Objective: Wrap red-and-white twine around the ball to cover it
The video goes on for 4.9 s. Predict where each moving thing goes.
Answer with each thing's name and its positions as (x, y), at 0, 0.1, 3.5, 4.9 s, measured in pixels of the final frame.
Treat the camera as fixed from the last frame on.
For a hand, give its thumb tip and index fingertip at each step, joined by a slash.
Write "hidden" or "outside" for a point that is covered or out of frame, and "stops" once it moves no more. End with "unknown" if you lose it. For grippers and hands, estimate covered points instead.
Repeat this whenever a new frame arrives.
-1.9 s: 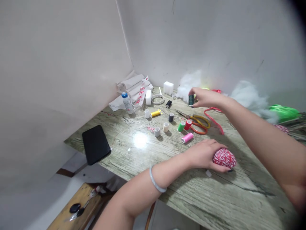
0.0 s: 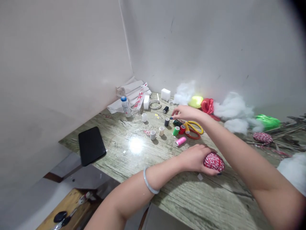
dark gray thread spool: (167, 122) (166, 122) (142, 111) (142, 111)
right hand: (173, 118)/(173, 118) (166, 123)/(165, 120) (211, 138)/(205, 133) unknown

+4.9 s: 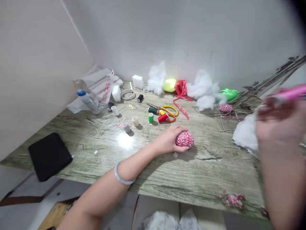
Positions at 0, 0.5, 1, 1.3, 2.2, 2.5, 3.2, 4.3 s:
red-and-white twine ball: (185, 140) (178, 132) (169, 123) (180, 141) (177, 126) (173, 122) (177, 127) (183, 134)
pink thread spool: hidden hidden (254, 134) (219, 123) stops
left hand: (189, 150)/(190, 132) (182, 137)/(177, 125) (176, 128)/(170, 120) (184, 146)/(184, 137) (173, 118)/(185, 120) (168, 113)/(176, 114) (179, 119)/(180, 121) (186, 136)/(185, 126)

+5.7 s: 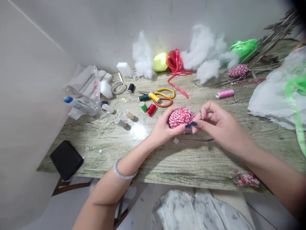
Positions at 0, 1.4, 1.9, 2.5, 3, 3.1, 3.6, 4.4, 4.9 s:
red-and-white twine ball: (182, 120) (185, 124) (185, 124) (176, 115) (173, 112) (173, 111) (166, 108) (173, 114) (173, 115)
left hand: (189, 127)/(184, 110) (194, 134)/(191, 116) (191, 131)/(189, 117) (178, 116)/(177, 106) (169, 107)/(174, 105) (168, 106)/(174, 103) (163, 103)/(165, 102) (174, 111)/(167, 111) (175, 111)/(169, 111)
right hand: (192, 121)/(205, 118) (188, 126)/(201, 116) (189, 121)/(197, 116) (190, 124)/(192, 128) (192, 122)/(194, 127) (188, 127)/(190, 132) (194, 127)/(198, 132) (198, 128)/(198, 122) (183, 129)/(186, 129)

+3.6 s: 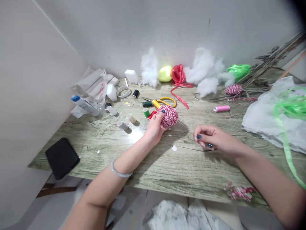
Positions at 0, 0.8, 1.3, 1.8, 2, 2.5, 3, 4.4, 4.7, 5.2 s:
red-and-white twine ball: (168, 116) (174, 122) (174, 123) (175, 124) (174, 121) (172, 119) (184, 133) (186, 132) (191, 139) (189, 137)
left hand: (166, 111)/(167, 111) (176, 120)/(169, 119) (176, 119)/(170, 119) (176, 119)/(170, 120) (179, 123)/(168, 116) (175, 119)/(166, 116) (187, 132)/(178, 128) (191, 135)/(185, 128) (196, 141)/(189, 135) (195, 137)/(187, 132)
right hand: (193, 136)/(196, 141) (196, 137)/(196, 132) (183, 137)/(185, 138) (180, 139)/(186, 134) (177, 140)/(186, 129) (183, 132)/(181, 137) (215, 117)/(210, 127) (198, 132)/(202, 141) (206, 123)/(200, 129) (204, 131)/(206, 139)

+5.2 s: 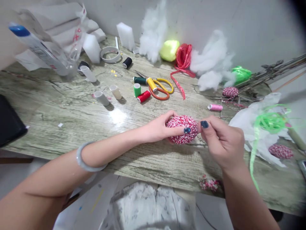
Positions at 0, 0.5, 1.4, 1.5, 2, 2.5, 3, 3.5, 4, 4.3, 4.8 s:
red-and-white twine ball: (182, 130) (181, 123) (181, 125) (181, 125) (179, 117) (182, 122) (181, 133) (179, 126) (178, 120) (177, 117) (177, 116)
left hand: (189, 131)/(180, 124) (188, 125)/(179, 118) (187, 125)/(180, 120) (187, 126)/(180, 120) (182, 117)/(179, 110) (184, 123)/(184, 115) (181, 142)/(182, 126) (182, 128)/(175, 123) (178, 114)/(177, 116) (178, 110)/(179, 110) (176, 110)/(179, 104)
right hand: (202, 126)/(200, 135) (197, 132)/(201, 142) (191, 142)/(197, 153) (191, 143)/(197, 153) (189, 140)/(189, 148) (187, 125)/(190, 137) (197, 117)/(192, 123) (196, 130)/(189, 127) (183, 140)/(177, 139) (180, 139)/(175, 140) (180, 133)/(180, 139)

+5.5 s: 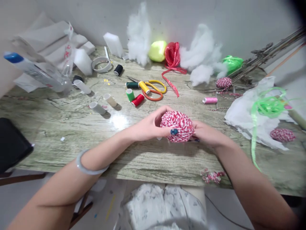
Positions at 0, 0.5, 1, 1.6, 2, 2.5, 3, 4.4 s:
red-and-white twine ball: (177, 127) (176, 129) (168, 113) (174, 130) (173, 127) (168, 114) (167, 114) (160, 107)
left hand: (177, 132)/(175, 119) (182, 140)/(176, 123) (170, 111)/(163, 109) (177, 135)/(175, 123) (179, 137)/(178, 116) (173, 113)/(174, 103) (172, 113)/(171, 103) (164, 108)/(164, 96)
right hand: (178, 131)/(183, 138) (192, 114)/(194, 126) (176, 137)/(174, 142) (177, 126)/(182, 131) (188, 120)/(190, 130) (179, 131)/(177, 136) (176, 139)/(173, 143) unknown

